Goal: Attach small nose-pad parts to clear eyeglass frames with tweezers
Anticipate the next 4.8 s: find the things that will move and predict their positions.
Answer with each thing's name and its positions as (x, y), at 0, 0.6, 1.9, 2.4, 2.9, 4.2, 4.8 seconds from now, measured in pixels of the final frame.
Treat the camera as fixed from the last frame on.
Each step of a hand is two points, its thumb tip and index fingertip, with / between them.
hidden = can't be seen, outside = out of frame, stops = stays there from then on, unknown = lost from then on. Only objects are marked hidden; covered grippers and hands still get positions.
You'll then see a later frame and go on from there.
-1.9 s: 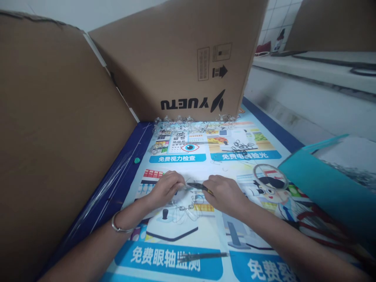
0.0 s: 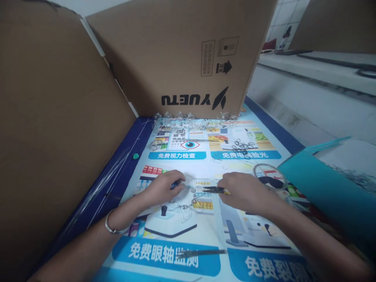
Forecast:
yellow-handled pliers: (220, 190) (211, 191) (208, 181) (211, 176) (205, 177) (206, 176) (208, 176)
clear beaded wire-linked piece: (188, 201) (184, 196) (189, 191) (186, 192) (188, 194) (194, 198) (187, 195)
left hand: (183, 186)/(186, 182) (180, 178)/(180, 180) (182, 179)/(186, 173) (177, 170)/(180, 171) (181, 189)/(180, 189) (185, 194)/(186, 196) (179, 180)/(175, 180)
right hand: (225, 192)/(224, 194) (222, 191)/(220, 197) (212, 181)/(212, 182) (211, 177)/(210, 173) (203, 181)/(199, 178) (197, 192)/(196, 193) (195, 192)/(192, 190)

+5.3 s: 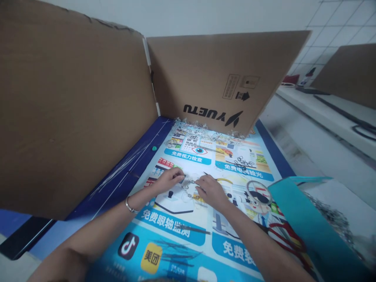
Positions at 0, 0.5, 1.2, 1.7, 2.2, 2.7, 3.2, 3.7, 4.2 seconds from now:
left hand: (182, 177)/(183, 179) (185, 184)/(182, 188) (179, 178)/(176, 183) (179, 176)/(180, 177) (182, 192)/(185, 192) (181, 181)/(181, 183) (180, 174)/(179, 179) (176, 170)/(174, 177) (172, 165)/(173, 168)
right hand: (198, 187)/(195, 184) (193, 184)/(190, 182) (194, 178)/(198, 185) (205, 174)/(202, 176) (206, 183)/(208, 188) (204, 190)/(208, 195) (195, 177)/(201, 186) (199, 177)/(204, 187) (199, 177)/(202, 186)

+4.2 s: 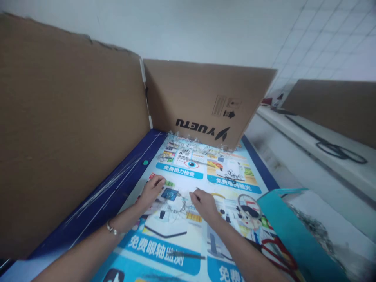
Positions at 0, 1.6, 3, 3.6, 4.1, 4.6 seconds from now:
yellow-handled pliers: (201, 192) (208, 197) stops
left hand: (165, 180)/(165, 184) (184, 238)/(187, 230) (186, 214)/(182, 211) (193, 198)/(187, 197) (196, 201)/(192, 200) (183, 172)/(191, 167)
right hand: (192, 193)/(196, 203) (206, 168)/(208, 164) (206, 170)/(207, 165) (211, 171)/(213, 167) (213, 177)/(215, 174) (214, 172)/(214, 176)

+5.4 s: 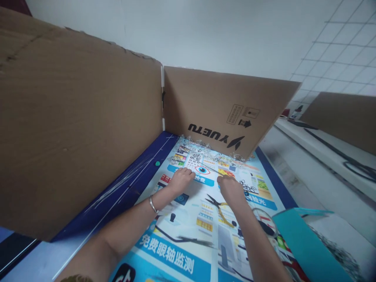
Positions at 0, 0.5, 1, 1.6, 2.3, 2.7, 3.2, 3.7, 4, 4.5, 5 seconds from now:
thin metal wire pin: hidden hidden hidden (201, 176) (206, 182) (202, 181) (205, 188) (205, 184) (208, 184) stops
left hand: (191, 179)/(192, 178) (188, 176)/(190, 175) (185, 172)/(189, 171) (196, 171)/(195, 174) (206, 184)/(206, 187) (203, 178)/(203, 182) (204, 183)/(204, 188) (202, 182)/(202, 188) (204, 184)/(203, 191) stops
right hand: (223, 184)/(220, 184) (222, 185)/(218, 185) (215, 181)/(212, 182) (211, 175)/(209, 176) (211, 185)/(207, 187) (223, 220)/(220, 204) (220, 210)/(216, 205) (219, 195)/(208, 203) (223, 194)/(213, 203) stops

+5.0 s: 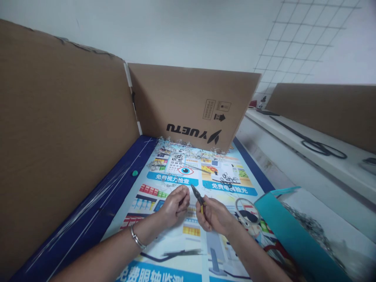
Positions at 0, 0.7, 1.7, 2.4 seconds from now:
yellow-handled pliers: (201, 202) (201, 202) (206, 194) (202, 197)
right hand: (204, 195)/(197, 208) (204, 195)/(198, 207) (206, 197)/(204, 202) (203, 194)/(198, 203)

